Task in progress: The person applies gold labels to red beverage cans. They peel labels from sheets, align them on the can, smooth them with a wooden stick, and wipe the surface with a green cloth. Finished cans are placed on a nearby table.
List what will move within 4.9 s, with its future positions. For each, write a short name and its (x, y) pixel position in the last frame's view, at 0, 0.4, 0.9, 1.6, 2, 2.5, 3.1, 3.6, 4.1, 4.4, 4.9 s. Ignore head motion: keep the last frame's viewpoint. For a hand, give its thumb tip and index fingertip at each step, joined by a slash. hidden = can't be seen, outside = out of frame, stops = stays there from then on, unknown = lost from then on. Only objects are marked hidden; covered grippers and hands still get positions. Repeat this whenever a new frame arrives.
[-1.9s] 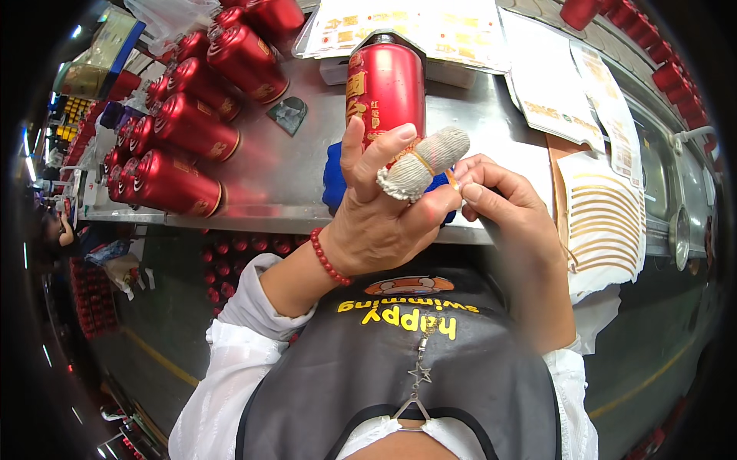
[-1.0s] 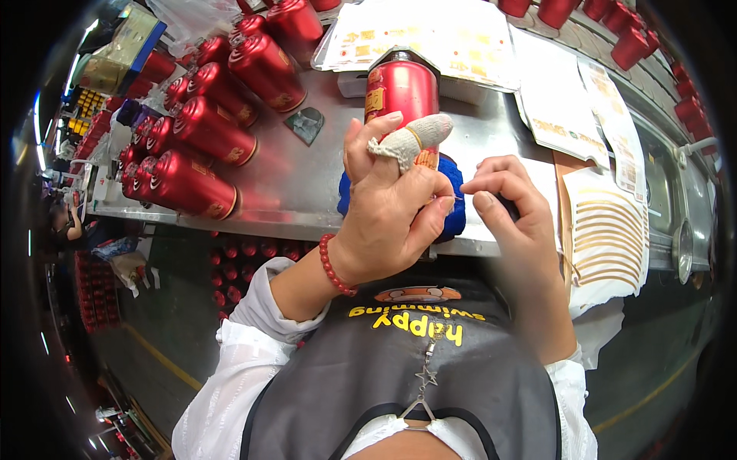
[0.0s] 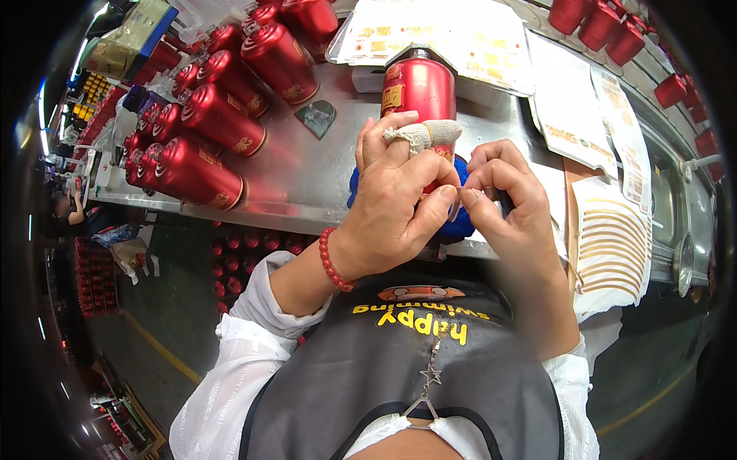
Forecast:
gold label strip: (456, 207) (456, 205) (451, 193) (440, 198) (419, 191) (396, 178) (413, 182) (418, 186) (422, 190) stops
dark green scraper: (502, 201) (500, 201) (515, 190) (500, 196) hidden hidden hidden hidden hidden hidden (641, 374)
loose gold and pale pink scrap strips: (551, 226) (551, 226) (551, 226) (551, 226) (551, 226) (551, 226) (551, 226) (551, 226) (551, 226) (595, 254) (646, 334)
left hand: (448, 194)/(447, 188) (452, 191)/(447, 183) (442, 179)/(435, 171) (432, 163)/(430, 162) (396, 145)/(403, 146) (366, 118)/(376, 119) (397, 126)/(406, 129) (491, 183)/(496, 169) (517, 262)/(571, 238) (512, 265)/(561, 257) (517, 286)/(566, 288)
right hand: (469, 198)/(475, 198) (467, 201)/(469, 198) (491, 179)/(492, 179) (463, 196)/(462, 189) (618, 264)/(615, 253) (596, 353)/(590, 357) (607, 349)/(600, 355) (643, 318)/(645, 309) (579, 270)/(585, 268) (627, 283)/(627, 284) (660, 363)/(658, 361)

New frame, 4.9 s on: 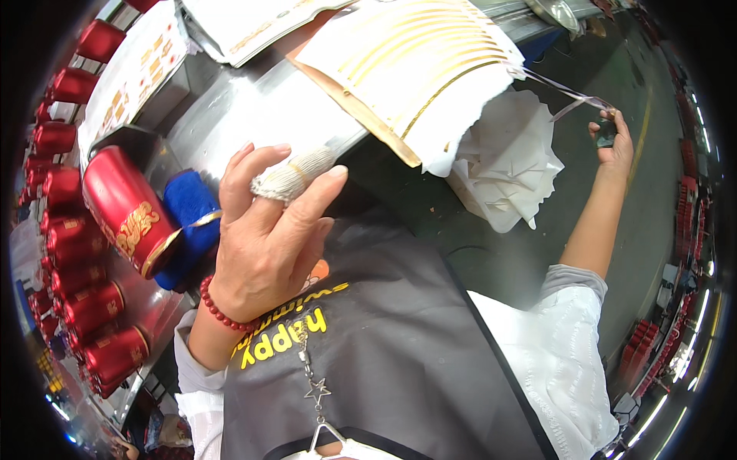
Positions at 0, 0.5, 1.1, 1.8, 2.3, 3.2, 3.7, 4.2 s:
dark green scraper: (606, 133) (629, 112) (607, 90) (528, 129) (504, 142) (565, 113) (576, 78) (573, 85)
loose gold and pale pink scrap strips: (570, 94) (586, 72) (578, 40) (581, 115) (470, 108) (558, 94) (557, 73) (568, 54)
left hand: (306, 221)/(342, 173) (366, 128)/(391, 101) (521, 81)/(548, 43) (475, 112)/(500, 97) (444, 130)/(446, 119) (443, 97)/(458, 80) (466, 116)/(484, 114) (442, 121)/(441, 112)
right hand: (616, 109)/(611, 108) (640, 79)/(631, 68) (583, 52)/(580, 35) (593, 152)/(595, 143) (492, 106)/(481, 102) (565, 102)/(549, 100) (587, 66)/(566, 60) (575, 52)/(557, 47)

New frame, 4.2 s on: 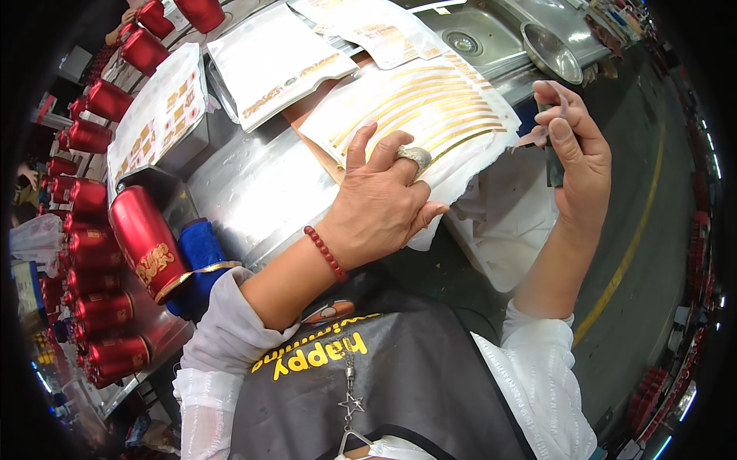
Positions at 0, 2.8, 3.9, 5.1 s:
dark green scraper: (553, 159) hidden (611, 188) hidden
loose gold and pale pink scrap strips: (539, 132) (277, 89) (557, 159) (569, 183)
right hand: (556, 122)/(539, 118) (336, 170)/(325, 144) (619, 156)/(607, 158) (576, 181)/(577, 170)

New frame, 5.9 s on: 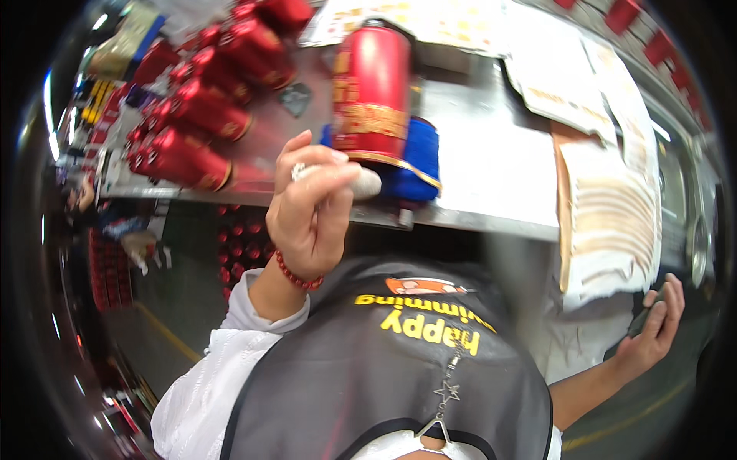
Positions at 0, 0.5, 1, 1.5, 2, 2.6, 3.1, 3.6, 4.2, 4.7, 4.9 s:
gold label strip: (397, 162) (397, 162) (394, 169) (398, 168) (393, 168) (401, 171) (409, 173) (402, 174) (393, 168) (396, 172) (399, 171)
dark green scraper: (645, 316) (592, 257) (460, 163) (478, 167) (484, 171) (483, 176) (483, 173) (474, 172) (487, 166) (481, 177) (482, 176)
left hand: (356, 187)/(360, 174) (338, 184)/(331, 161) (357, 194)/(362, 187) (352, 194)/(360, 184) (353, 163)/(336, 114) (367, 164)/(338, 111) (363, 196)/(376, 192) (364, 181)/(356, 156) (355, 160)/(343, 106) (362, 162)/(338, 105) (365, 161)/(341, 109)
right hand: (660, 302)/(666, 281) (423, 191)/(433, 168) (434, 186)/(448, 177) (445, 179)/(461, 180) (450, 182)/(465, 185) (453, 184)/(464, 189) (455, 178)/(467, 188) (444, 174)/(457, 185) (447, 172)/(466, 179) (448, 178)/(465, 186) (450, 177)/(466, 185)

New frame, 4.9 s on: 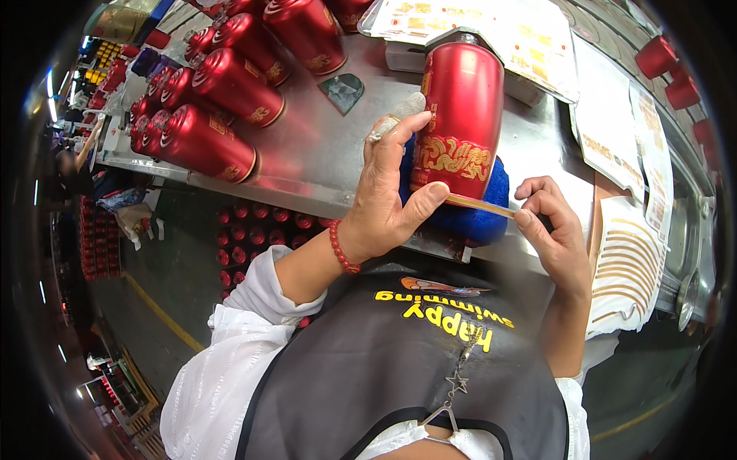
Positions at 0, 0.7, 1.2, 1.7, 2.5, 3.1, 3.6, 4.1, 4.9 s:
gold label strip: (470, 202) (464, 201) (476, 202) (462, 200) (457, 200) (456, 198) (450, 198) (448, 196) (460, 199)
dark green scraper: (544, 223) (554, 223) (558, 221) (541, 219) (539, 221) (531, 215) (526, 215) (521, 213) (507, 217)
left hand: (442, 188)/(421, 121) (446, 199)/(437, 121) (449, 191)/(426, 111) (456, 210)/(439, 116) (451, 206)/(427, 115) (453, 206)/(424, 115) (445, 208)/(410, 118) (453, 209)/(418, 114) (459, 198)/(409, 102)
right hand: (516, 218)/(525, 226) (527, 219)/(537, 226) (531, 214)/(543, 224) (516, 212)/(527, 221) (510, 218)/(519, 223) (501, 209)/(512, 217) (496, 207)/(508, 218) (490, 206)/(505, 214) (480, 212)/(491, 209)

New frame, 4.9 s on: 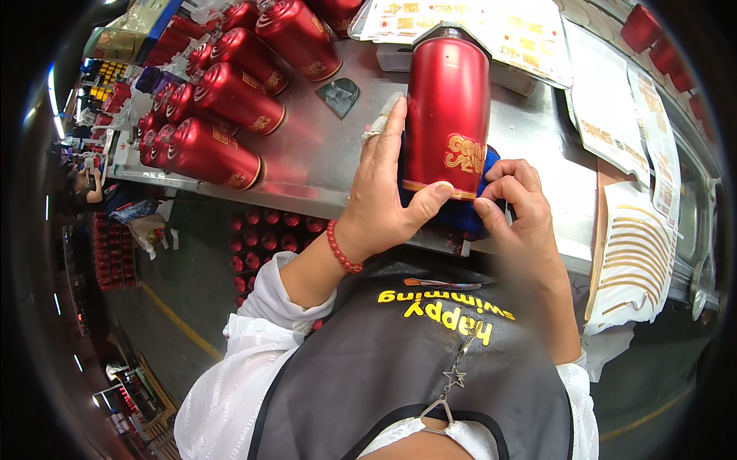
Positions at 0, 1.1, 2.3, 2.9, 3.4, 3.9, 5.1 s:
red bottle with gold lettering: (447, 114) (451, 113) (451, 108) (442, 112) (432, 109) (425, 118) (431, 131)
gold label strip: (456, 193) hidden (443, 190) (432, 190) (409, 182) (412, 194) (426, 219)
dark green scraper: (506, 209) (500, 208) (479, 205) (479, 210) (470, 202) hidden hidden
left hand: (452, 192)/(398, 102) (427, 209)/(455, 193) (452, 198)/(437, 122) (435, 199)/(411, 128) (410, 187)/(386, 126) (400, 191)/(376, 133) (417, 210)/(383, 142)
right hand: (478, 205)/(489, 202) (477, 207)/(489, 202) (486, 187)/(489, 170) (487, 193)/(488, 176) (478, 198)/(481, 171) (678, 214)/(673, 190) (636, 103)/(641, 103)

